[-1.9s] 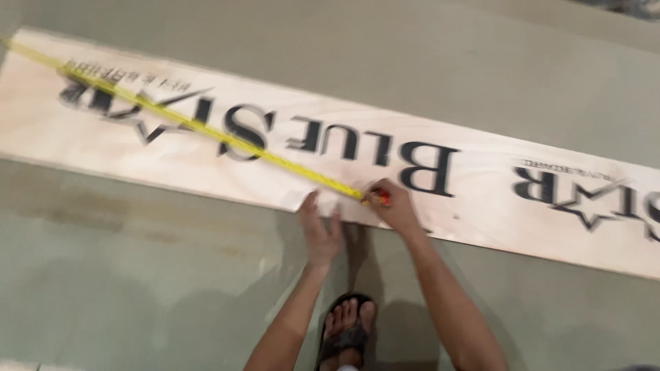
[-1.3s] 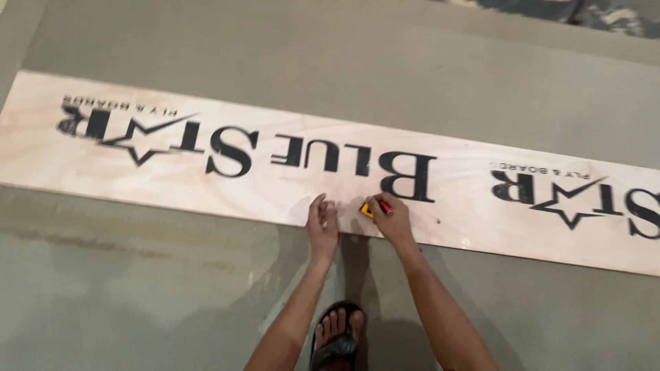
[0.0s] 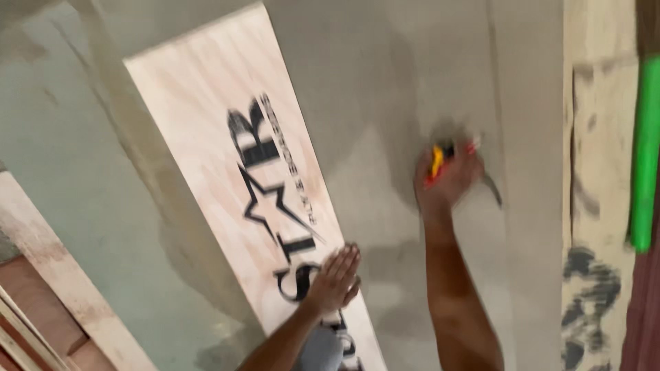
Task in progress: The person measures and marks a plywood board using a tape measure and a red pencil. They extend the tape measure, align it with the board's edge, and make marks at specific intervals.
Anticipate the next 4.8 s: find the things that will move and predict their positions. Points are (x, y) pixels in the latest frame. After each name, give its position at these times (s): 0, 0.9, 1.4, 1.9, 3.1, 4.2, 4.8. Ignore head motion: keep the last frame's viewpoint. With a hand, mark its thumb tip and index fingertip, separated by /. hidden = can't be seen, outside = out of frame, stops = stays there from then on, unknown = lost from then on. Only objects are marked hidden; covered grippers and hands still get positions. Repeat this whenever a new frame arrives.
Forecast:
yellow and black tape measure: (439, 160) (417, 92) outside outside (464, 156) (460, 172) (457, 165)
red pencil: (452, 164) (431, 92) outside outside (470, 149) (465, 164) (463, 156)
Blue Star printed plywood board: (263, 206) (263, 206) (263, 206) (263, 206) (334, 324) (325, 319) (321, 304)
long gray board: (407, 175) (407, 175) (407, 175) (407, 175) (439, 292) (429, 291) (425, 286)
left hand: (358, 272)/(354, 243) (308, 63)/(278, 35) (309, 68)/(285, 44) (297, 69)/(262, 49) (485, 364)/(515, 368) outside outside/(490, 370)
right hand: (428, 159)/(454, 143) (403, 94)/(424, 66) outside (306, 4)/outside (451, 161)/(436, 154) (455, 177)/(443, 170) (452, 172)/(440, 164)

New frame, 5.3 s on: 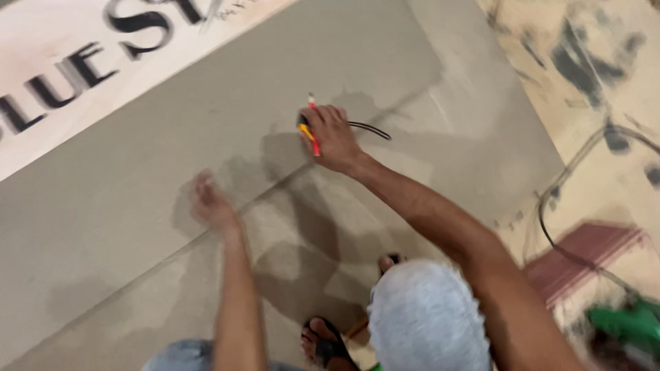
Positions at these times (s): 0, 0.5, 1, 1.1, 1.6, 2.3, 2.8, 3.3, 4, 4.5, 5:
yellow and black tape measure: (306, 127) (395, 110) (403, 104) (399, 102) (357, 131) (337, 145) stops
red pencil: (315, 127) (416, 103) (472, 56) (474, 48) (462, 68) (460, 63) (453, 76) (448, 70) stops
left hand: (213, 189)/(206, 181) (405, 107)/(393, 95) (411, 101)/(396, 88) (406, 101)/(391, 88) (366, 130)/(360, 117) (375, 109)/(372, 107) (373, 112)/(371, 109) stops
right hand: (306, 135)/(309, 114) (404, 104)/(398, 99) (455, 53)/(453, 48) (458, 48)/(456, 44) (449, 63)/(449, 57) (447, 60)/(448, 54) (442, 76)/(436, 70) (438, 78)/(433, 75) stops

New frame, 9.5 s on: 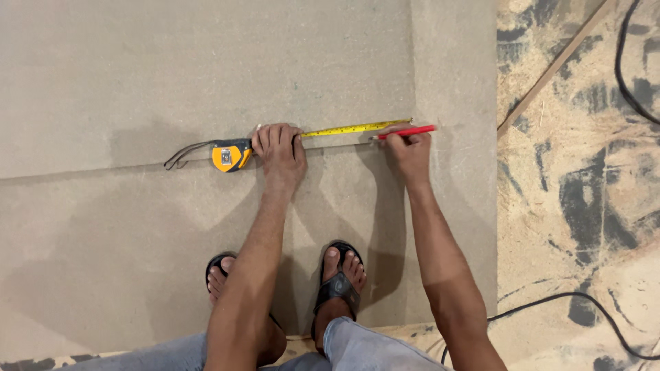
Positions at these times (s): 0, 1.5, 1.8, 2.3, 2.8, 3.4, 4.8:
yellow and black tape measure: (231, 155) (231, 157) (231, 134) (187, 53) outside outside outside
red pencil: (406, 132) (417, 128) (423, 123) outside outside outside outside
left hand: (300, 137)/(298, 131) (272, 145)/(263, 133) (253, 137)/(245, 114) (209, 54)/(198, 15) outside outside outside
right hand: (394, 135)/(387, 131) (413, 126)/(410, 118) (419, 117)/(417, 113) outside outside outside outside

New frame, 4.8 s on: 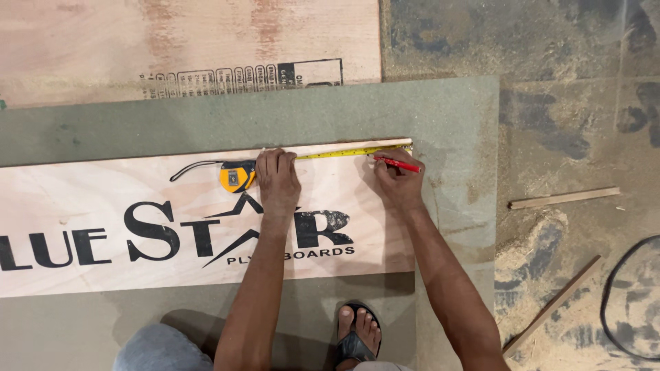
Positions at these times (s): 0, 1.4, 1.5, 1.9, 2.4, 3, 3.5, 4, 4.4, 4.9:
red pencil: (397, 164) (398, 163) (399, 163) (398, 164) (399, 164) (410, 161) stops

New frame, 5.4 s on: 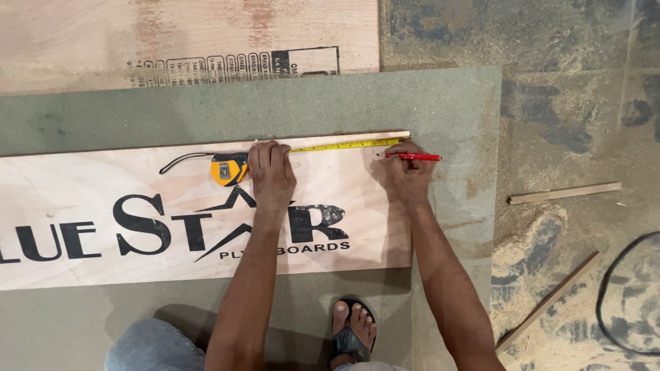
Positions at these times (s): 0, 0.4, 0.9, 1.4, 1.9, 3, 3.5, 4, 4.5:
yellow and black tape measure: (228, 169) (227, 167) (229, 178) (328, 275) outside hidden hidden outside outside
red pencil: (414, 157) (413, 155) (378, 197) (343, 291) outside (450, 346) stops
left hand: (287, 153)/(286, 148) (287, 154)/(287, 148) (251, 171)/(246, 161) (308, 233)/(332, 232) (289, 353)/(299, 326) (342, 297)/(332, 273) stops
right hand: (397, 158)/(389, 155) (397, 158)/(390, 154) (363, 197)/(357, 193) (328, 285)/(346, 257) (410, 369)/(436, 365) (411, 284)/(431, 265) (407, 281)/(425, 263) (406, 284)/(421, 272) (404, 278)/(419, 266)

